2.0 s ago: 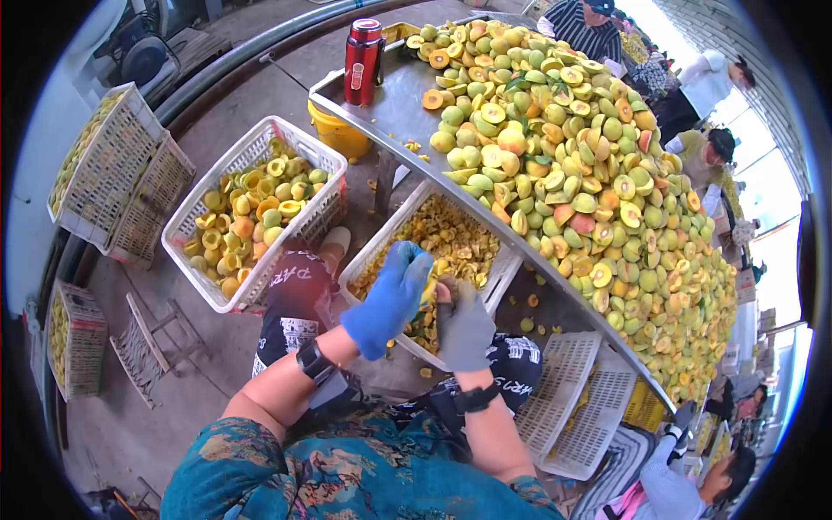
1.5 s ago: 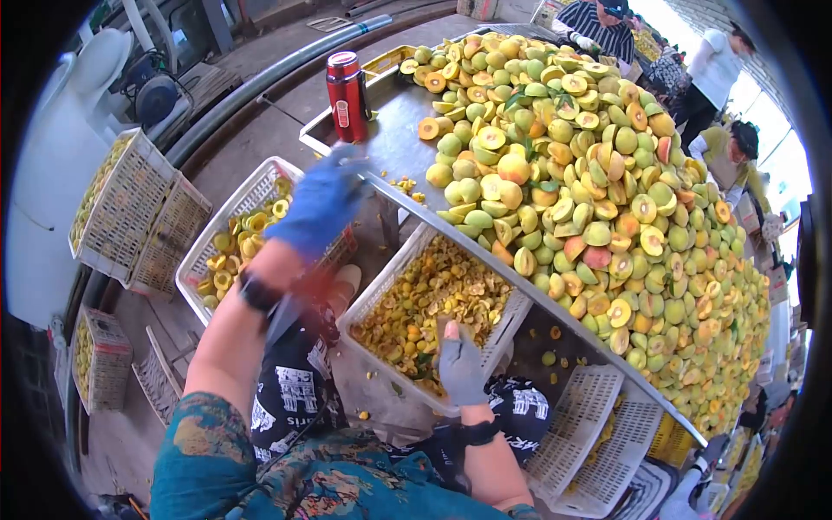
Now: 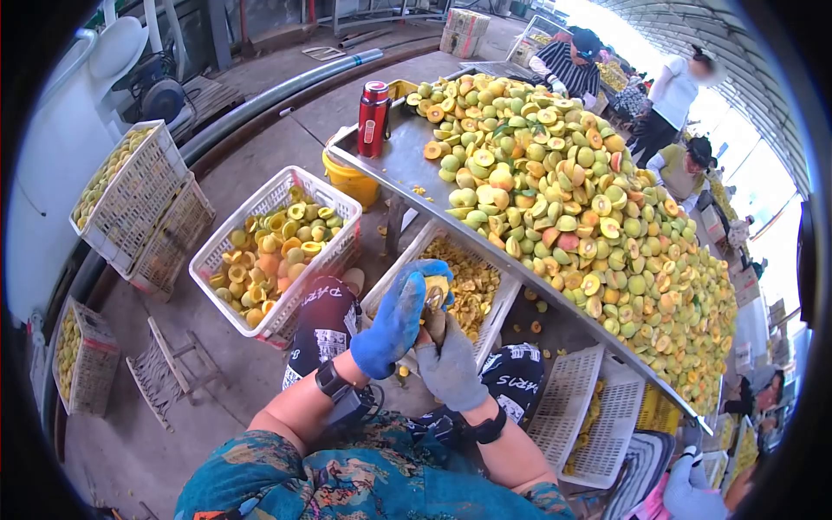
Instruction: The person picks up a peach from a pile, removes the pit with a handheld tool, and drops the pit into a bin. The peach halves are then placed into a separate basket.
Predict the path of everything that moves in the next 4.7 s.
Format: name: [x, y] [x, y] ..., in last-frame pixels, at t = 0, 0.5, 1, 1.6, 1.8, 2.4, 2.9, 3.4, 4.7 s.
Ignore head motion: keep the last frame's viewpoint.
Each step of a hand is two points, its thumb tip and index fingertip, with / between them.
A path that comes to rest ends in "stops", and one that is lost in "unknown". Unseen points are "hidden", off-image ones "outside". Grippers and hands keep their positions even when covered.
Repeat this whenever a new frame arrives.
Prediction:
pitting tool with wooden handle: [434, 317] [433, 343] [475, 314] [463, 299] [472, 297] [472, 295] [472, 284] [460, 301] [451, 326]
yellow-green peach half: [435, 290] [439, 318] [440, 283] [440, 291] [428, 252] hidden hidden hidden hidden
green peach half: [467, 198] [467, 198] [467, 198] [467, 198] [467, 198] [474, 195] [448, 223] [464, 273] [455, 300]
left hand: [416, 279]/[442, 270] [453, 297]/[457, 314] [429, 262]/[447, 262] [447, 266]/[445, 270] [442, 247]/[435, 243] [468, 198]/[474, 196] [445, 202]/[456, 205] [453, 259]/[468, 259] [445, 281]/[461, 282]
right hand: [419, 329]/[427, 317] [419, 356]/[428, 355] [499, 300]/[454, 317] [455, 300]/[461, 300] [466, 303]/[477, 300] [467, 297]/[475, 295] [462, 291]/[465, 291] [450, 307]/[462, 297] [438, 333]/[452, 321]

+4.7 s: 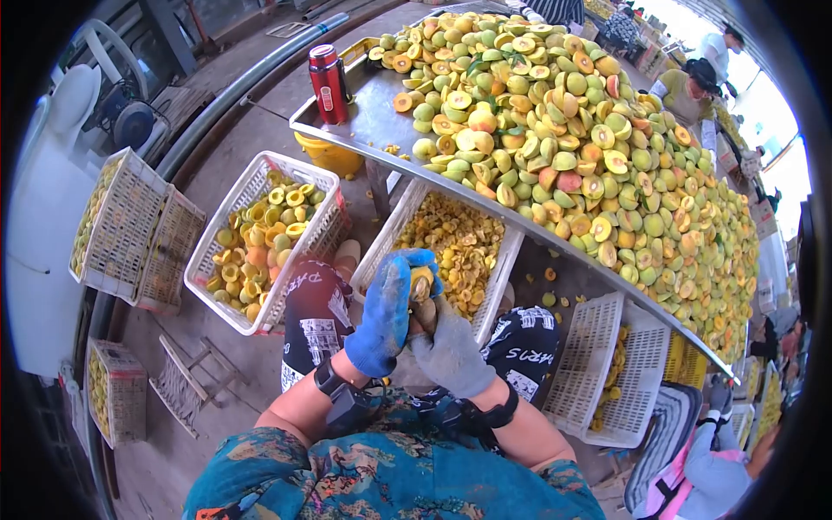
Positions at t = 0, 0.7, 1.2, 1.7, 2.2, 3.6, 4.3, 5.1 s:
pitting tool with wooden handle: [424, 309] [423, 327] [456, 297] [455, 277] [455, 261] [420, 288] [414, 325] [434, 271]
green peach half: [420, 281] [427, 307] [419, 262] [426, 278] hidden hidden hidden hidden
orange peach half: hidden hidden hidden hidden hidden [401, 268] [408, 300] [403, 229]
left hand: [399, 263]/[426, 257] [435, 289]/[447, 303] [423, 262]/[420, 246] [418, 284]/[421, 252] [350, 221]/[334, 206] [376, 259]/[407, 232] [392, 263]/[430, 289] [381, 208]/[400, 191]
right hand: [409, 319]/[426, 302] [417, 345]/[416, 362] [469, 277]/[437, 306] [443, 282]/[456, 276] [448, 264]/[459, 265] [408, 299]/[416, 291] [404, 340]/[414, 330] [440, 266]/[421, 282]

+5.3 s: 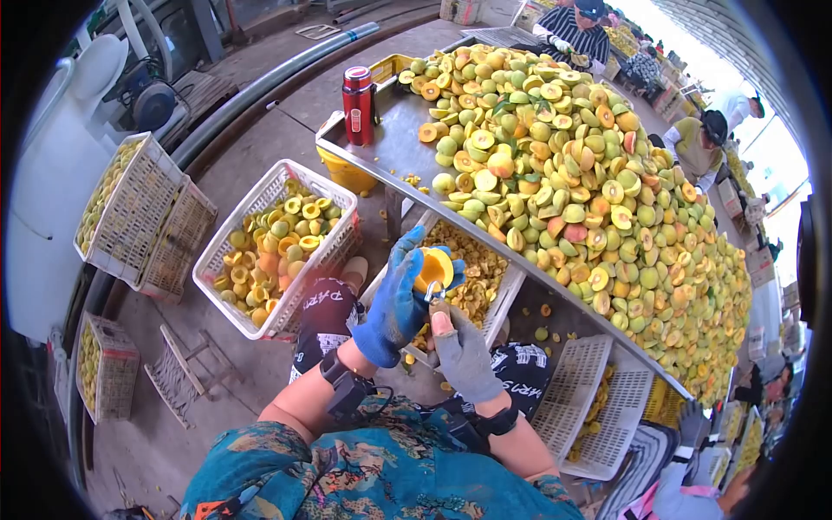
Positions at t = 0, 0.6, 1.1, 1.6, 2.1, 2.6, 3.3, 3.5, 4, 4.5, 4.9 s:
pitting tool with wooden handle: [439, 305] [435, 299] [461, 284] [503, 276] [460, 272] [445, 297] [461, 313] [451, 314] [453, 292] [464, 289] [460, 303]
orange peach half: [433, 270] [441, 253] hidden hidden hidden hidden hidden hidden hidden hidden hidden
blushed yellow-orange peach half: [501, 165] [501, 165] [501, 165] [500, 180] [451, 246] [440, 271] [464, 278] [441, 271] [425, 280] [351, 198] hidden
left hand: [412, 250]/[423, 232] [419, 226]/[439, 225] [449, 164]/[450, 136] [499, 190]/[506, 171] [432, 228]/[453, 219] [416, 246]/[445, 244] [444, 233]/[476, 248] [428, 235]/[459, 252] [409, 254]/[427, 259] [365, 204]/[349, 179] [472, 175]/[482, 159]
right hand: [438, 315]/[426, 319] [443, 293]/[430, 319] [463, 288]/[453, 296] [498, 284]/[490, 283] [450, 284]/[459, 277] [430, 312]/[446, 298] [463, 306]/[443, 336] [466, 303]/[435, 334] [451, 295]/[458, 298] [461, 293]/[464, 299] [456, 298]/[455, 305]

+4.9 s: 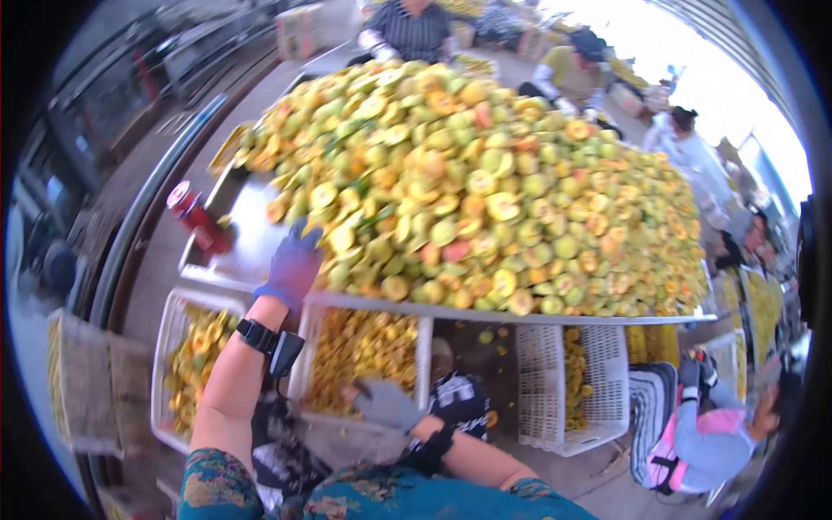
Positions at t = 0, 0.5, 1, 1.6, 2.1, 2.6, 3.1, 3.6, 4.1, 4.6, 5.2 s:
pitting tool with wooden handle: [356, 389] [358, 389] [384, 370] [332, 433] [333, 437] [331, 439] [340, 430] [345, 431] [335, 433] [336, 444] [339, 446]
golden peach half: hidden hidden [343, 360] [302, 426] [315, 428] [312, 432] [321, 425] [314, 419] [316, 432] [323, 423] [331, 441]
left hand: [313, 253]/[315, 231] [338, 255]/[328, 228] [340, 359]/[337, 324] [289, 413]/[301, 394] [284, 425]/[322, 410] [284, 431]/[315, 404] [300, 405]/[330, 390] [286, 409]/[308, 387] [306, 435]/[315, 402] [288, 398]/[326, 402] [326, 423]/[340, 427]
right hand: [346, 391]/[356, 389] [354, 393]/[359, 383] [374, 387]/[380, 370] [330, 446]/[342, 430] [330, 450]/[343, 436] [325, 452]/[330, 453] [337, 448]/[354, 435] [338, 445]/[352, 430] [326, 451]/[344, 436] [336, 459]/[335, 446] [331, 462]/[331, 462]

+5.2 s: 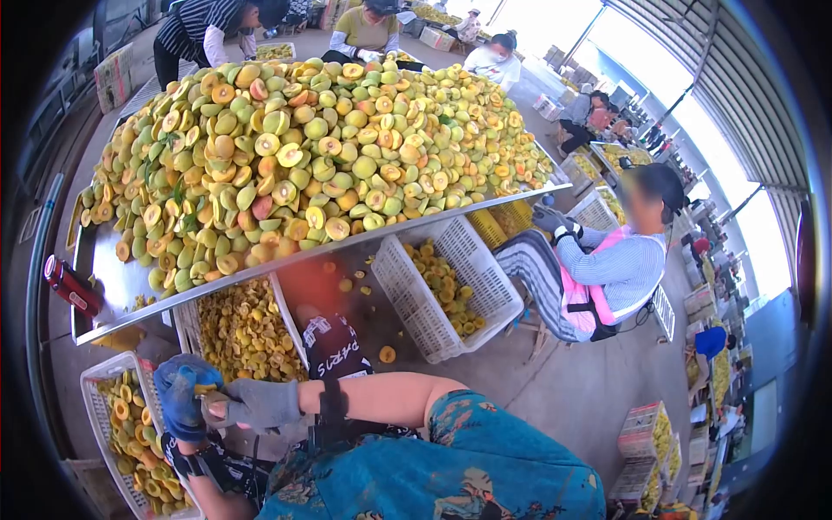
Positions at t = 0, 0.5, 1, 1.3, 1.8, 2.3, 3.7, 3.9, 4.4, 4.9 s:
pitting tool with wooden handle: [216, 396] [213, 381] [218, 375] [209, 351] [201, 370] [229, 367] [206, 378] [209, 382] [215, 382] [223, 374]
golden peach half: [203, 390] [199, 367] [176, 355] [191, 369] [187, 390] hidden hidden hidden hidden hidden
yellow-green peach half: [155, 279] [155, 279] [155, 279] [155, 279] [155, 279] [155, 279] [182, 364] [183, 368] [188, 373] [164, 370]
left hand: [188, 369]/[206, 375] [165, 342]/[188, 349] [158, 352]/[169, 338] [167, 365]/[178, 349] [171, 372]/[174, 379] [129, 302]/[118, 287] [151, 360]/[178, 341] [147, 356]/[183, 346] [164, 348]/[195, 351] [147, 365]/[148, 354]
right hand: [212, 411]/[222, 420] [215, 397]/[222, 400] [222, 391]/[220, 371] [211, 357]/[220, 354] [207, 372]/[209, 358] [227, 369]/[233, 365] [205, 401]/[208, 379] [208, 404]/[215, 388] [214, 400]/[229, 397] [225, 385]/[220, 366]

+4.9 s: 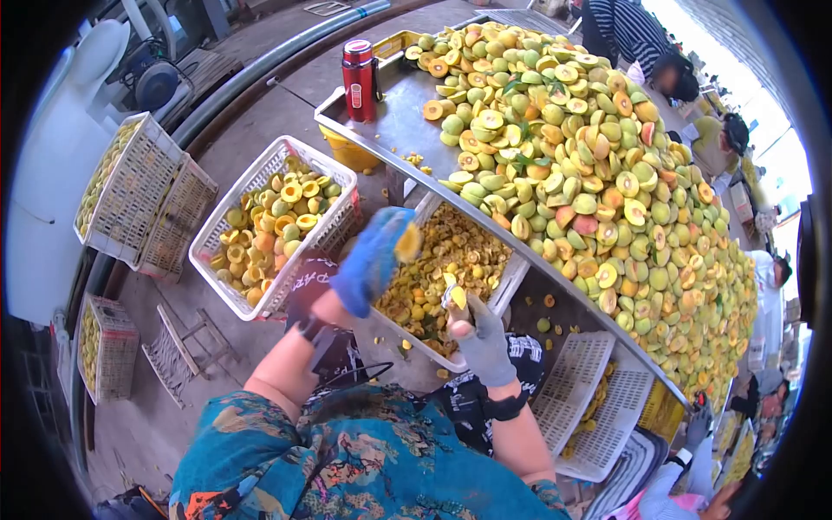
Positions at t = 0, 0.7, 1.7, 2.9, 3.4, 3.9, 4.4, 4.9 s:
pitting tool with wooden handle: [456, 309] [465, 298] [455, 308] [441, 333] [435, 331] [465, 295] [469, 294] [456, 299]
yellow-green peach half: hidden hidden [457, 280] [452, 315] [437, 288] [432, 286] hidden hidden
left hand: [399, 222]/[406, 214] [475, 159]/[458, 152] [429, 237]/[475, 264] [474, 285]/[461, 318] [434, 242]/[455, 275] [427, 268]/[433, 259] [411, 240]/[402, 232] [481, 200]/[475, 184]
right hand: [451, 320]/[456, 298] [482, 281]/[457, 300] [434, 314]/[458, 302] [426, 344]/[430, 355] [423, 341]/[427, 332] [463, 299]/[462, 302] [464, 296]/[470, 297] [449, 295]/[450, 300]

